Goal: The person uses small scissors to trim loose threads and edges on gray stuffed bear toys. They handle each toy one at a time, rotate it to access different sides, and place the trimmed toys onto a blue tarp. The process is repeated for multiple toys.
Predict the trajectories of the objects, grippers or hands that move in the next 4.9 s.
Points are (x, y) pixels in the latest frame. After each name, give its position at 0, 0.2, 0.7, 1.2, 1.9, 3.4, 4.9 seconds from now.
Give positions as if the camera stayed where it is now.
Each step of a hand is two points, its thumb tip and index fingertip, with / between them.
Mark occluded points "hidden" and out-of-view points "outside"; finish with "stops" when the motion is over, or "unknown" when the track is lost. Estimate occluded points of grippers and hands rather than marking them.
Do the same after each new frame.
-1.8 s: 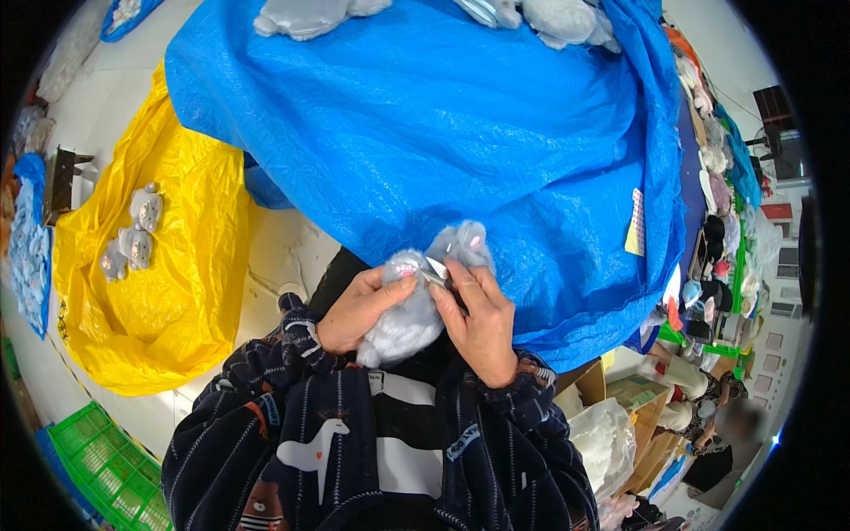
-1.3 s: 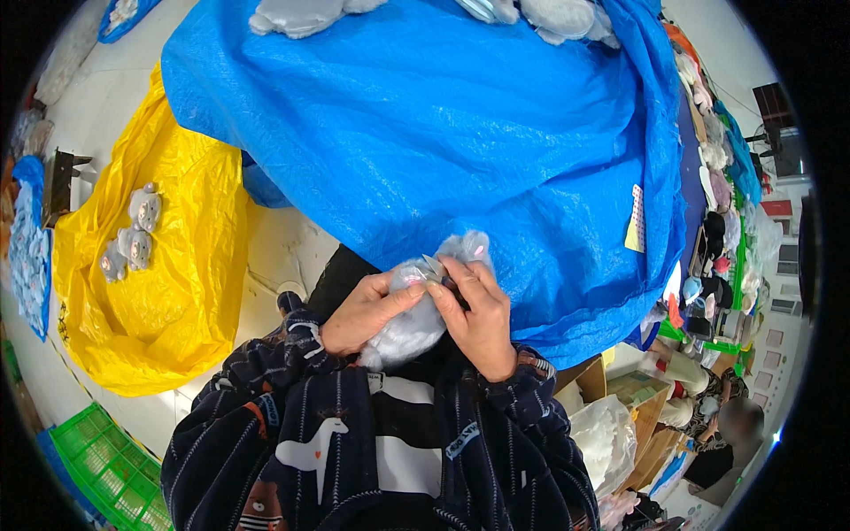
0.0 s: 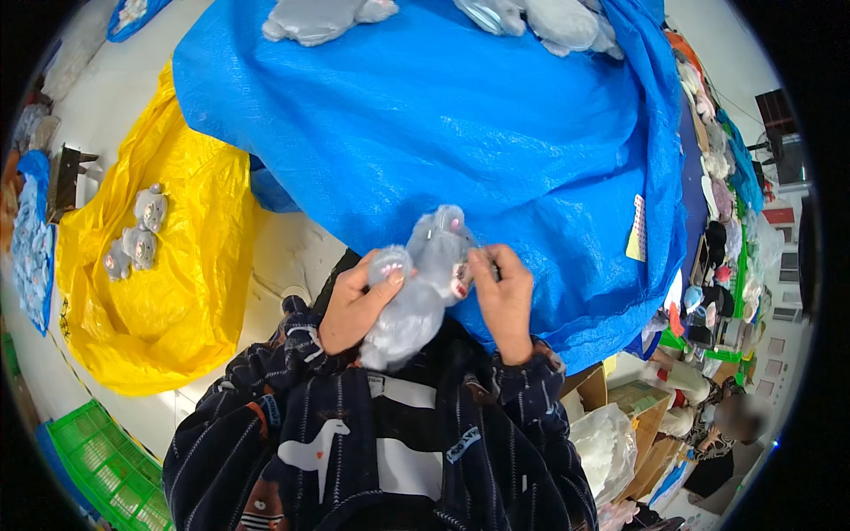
gray plush bear toy: (420, 287) (429, 293) (421, 302) (422, 304) (395, 215) (81, 195) (187, 213)
gray plush bear toy: (323, 13) (323, 13) (323, 13) (323, 13) (323, 13) (323, 13) (476, 229)
small metal thread snips: (483, 258) (514, 276) (430, 283) (448, 282) (471, 332) (493, 275) (504, 289)
left hand: (402, 283)/(413, 279) (400, 275)/(418, 270) (405, 288)/(420, 277) (409, 293)/(420, 281) (346, 222)/(361, 205) (150, 289)/(188, 175) (433, 237)/(433, 207)
right hand: (471, 259)/(475, 254) (488, 270)/(490, 262) (415, 286)/(423, 259) (425, 272)/(433, 270) (450, 332)/(454, 322) (470, 274)/(473, 276) (490, 283)/(492, 275)

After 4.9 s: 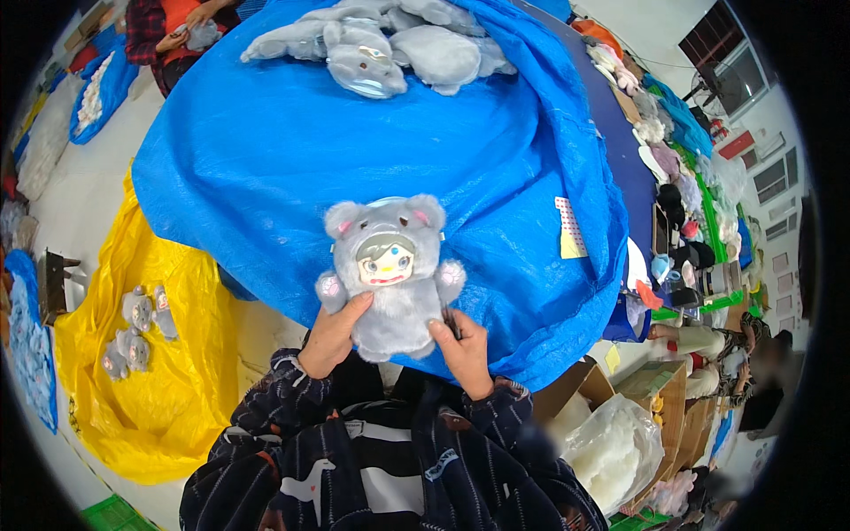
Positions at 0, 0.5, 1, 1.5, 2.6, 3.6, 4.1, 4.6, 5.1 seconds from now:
gray plush bear toy: (389, 279) (397, 288) (373, 234) (379, 221) (383, 229) (382, 230) (385, 233) (385, 220) (396, 227)
small metal thread snips: (450, 323) (488, 293) (466, 272) (447, 293) (447, 293) (444, 289) (440, 287) (466, 303) (432, 321)
left hand: (369, 294)/(368, 267) (364, 294)/(364, 274) (323, 279)/(337, 250) (397, 264)/(418, 258) (406, 272)/(428, 263) (407, 278)/(413, 267) (409, 287)/(414, 274) (398, 271)/(412, 265) (406, 280)/(418, 280)
right hand: (433, 321)/(437, 313) (464, 284)/(462, 292) (438, 275)/(437, 272) (433, 298)/(444, 274) (434, 296)/(446, 278) (436, 299)/(443, 280) (430, 293)/(443, 274) (439, 299)/(454, 273) (432, 308)/(432, 299)

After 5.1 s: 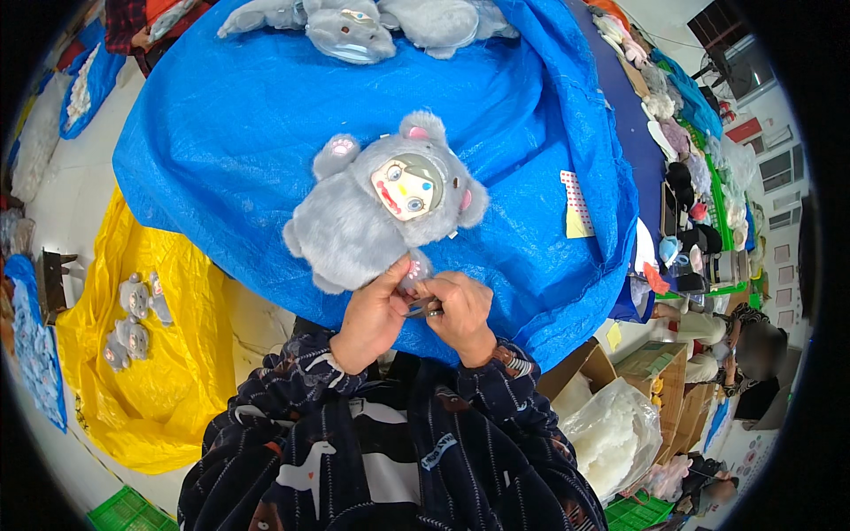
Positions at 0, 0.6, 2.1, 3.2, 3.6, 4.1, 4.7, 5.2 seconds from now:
gray plush bear toy: (381, 207) (383, 204) (427, 245) (400, 308) (401, 310) (396, 313) stops
small metal thread snips: (425, 307) (479, 301) (504, 249) (427, 290) (427, 291) (419, 298) stops
left hand: (397, 262)/(410, 261) (407, 262)/(414, 251) (374, 245)/(378, 228) (393, 299)/(409, 290) (391, 299)/(409, 293) (389, 298)/(407, 291) (391, 300)/(408, 296) (391, 309)/(403, 296)
right hand: (425, 291)/(424, 284) (450, 289)/(455, 297) (482, 249)/(480, 248) (418, 304)/(430, 269) (421, 306)/(430, 273) (412, 311)/(421, 279) stops

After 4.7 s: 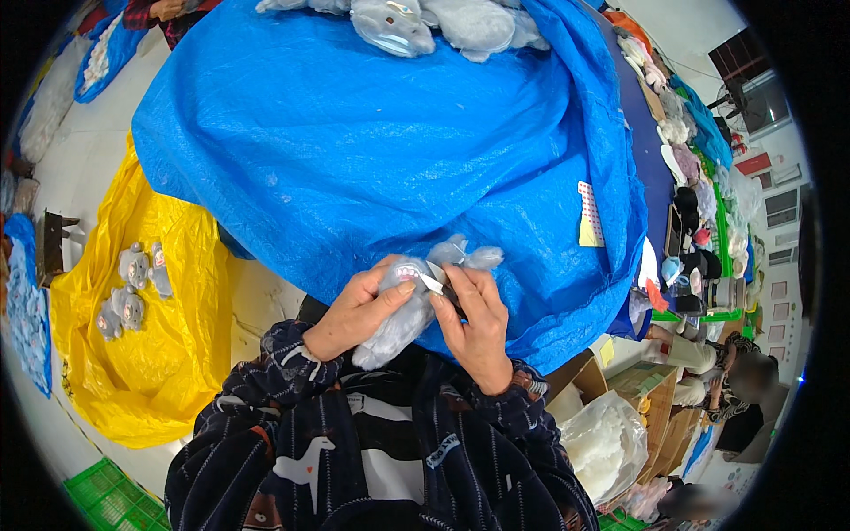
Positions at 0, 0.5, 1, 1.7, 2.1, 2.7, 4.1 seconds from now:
gray plush bear toy: (414, 303) (411, 305) (402, 311) (399, 319) (402, 324) (400, 328) (395, 334)
small metal thread snips: (442, 285) (440, 285) (433, 289) (424, 301) (426, 303) (423, 305) (435, 304)
left hand: (411, 286)/(426, 285) (409, 296)/(421, 285) (404, 307)/(415, 297) (398, 319)/(407, 311) (397, 321)/(403, 315) (393, 324)/(401, 320) (404, 317)/(408, 318)
right hand: (433, 297)/(448, 267) (431, 297)/(443, 266) (433, 301)/(440, 270) (434, 313)/(433, 282) (438, 318)/(435, 287) (437, 319)/(433, 289) (427, 315)/(427, 293)

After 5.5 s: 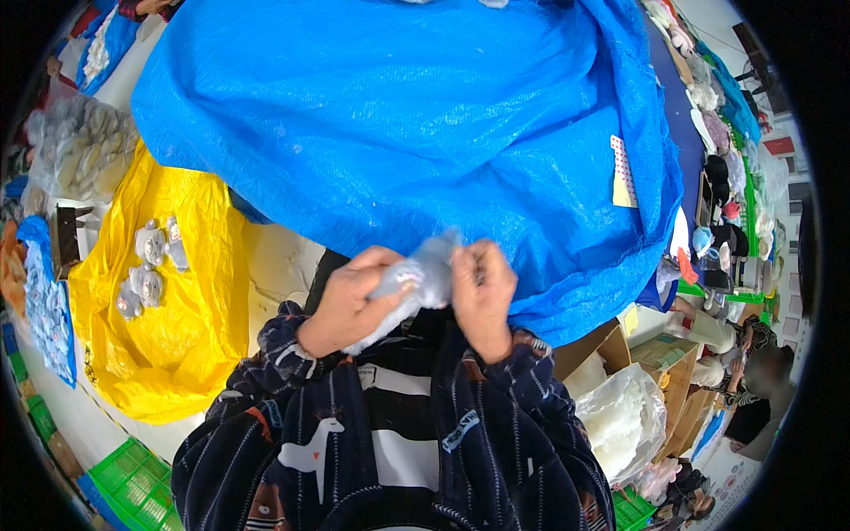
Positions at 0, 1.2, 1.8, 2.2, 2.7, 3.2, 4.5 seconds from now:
gray plush bear toy: (409, 289) (372, 192) (390, 277) (399, 301) (403, 306) (401, 309) (403, 286)
small metal thread snips: (478, 271) hidden (471, 232) (493, 270) (444, 292) (424, 294) (421, 299)
left hand: (405, 293)/(407, 280) (309, 201)/(325, 182) (356, 252)/(365, 224) (368, 255)/(382, 257) (373, 260)/(386, 262) (388, 266)/(397, 265) (388, 270)/(386, 260)
right hand: (453, 251)/(462, 262) (478, 263)/(490, 279) (441, 240)/(439, 244) (471, 276)/(472, 242) (455, 309)/(456, 274) (437, 311)/(437, 276) (422, 312)/(424, 295)

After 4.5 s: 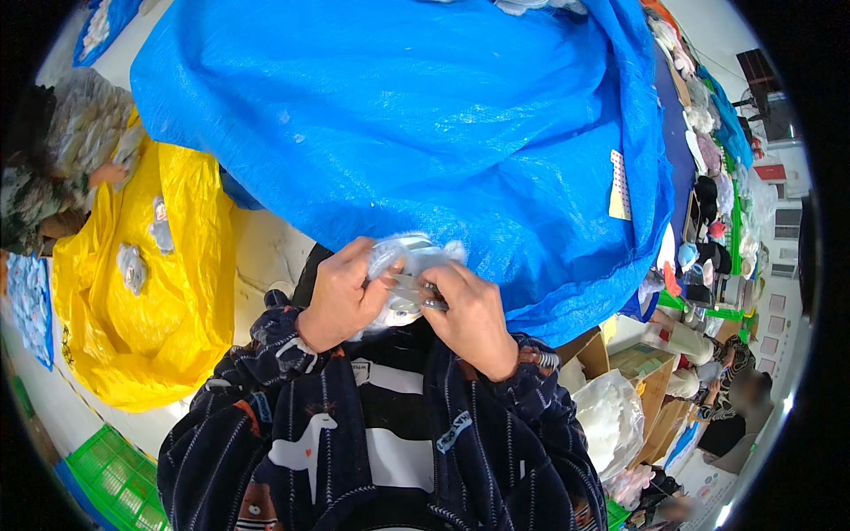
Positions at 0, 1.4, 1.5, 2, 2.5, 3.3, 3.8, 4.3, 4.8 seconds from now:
gray plush bear toy: (405, 281) (413, 263) (412, 260) (423, 285) (418, 275) (407, 280) (380, 246) (308, 212) (327, 216)
small metal thread snips: (422, 295) (507, 305) (435, 324) (415, 336) (392, 350) (499, 230) (491, 256) (526, 249) (408, 265)
left hand: (392, 264)/(390, 255) (384, 289)/(387, 254) (383, 288)/(388, 256) (406, 311)/(416, 284) (374, 290)/(384, 266) (372, 283)/(379, 259) (333, 251)/(352, 239) (263, 223)/(290, 205) (270, 228)/(301, 203)
right hand: (422, 308)/(426, 291) (475, 287)/(487, 255) (438, 297)/(440, 271) (480, 251)/(481, 252) (420, 322)/(407, 312) (473, 231)/(461, 241) (474, 266)/(461, 256) (483, 258)/(477, 257) (373, 282)/(387, 250)

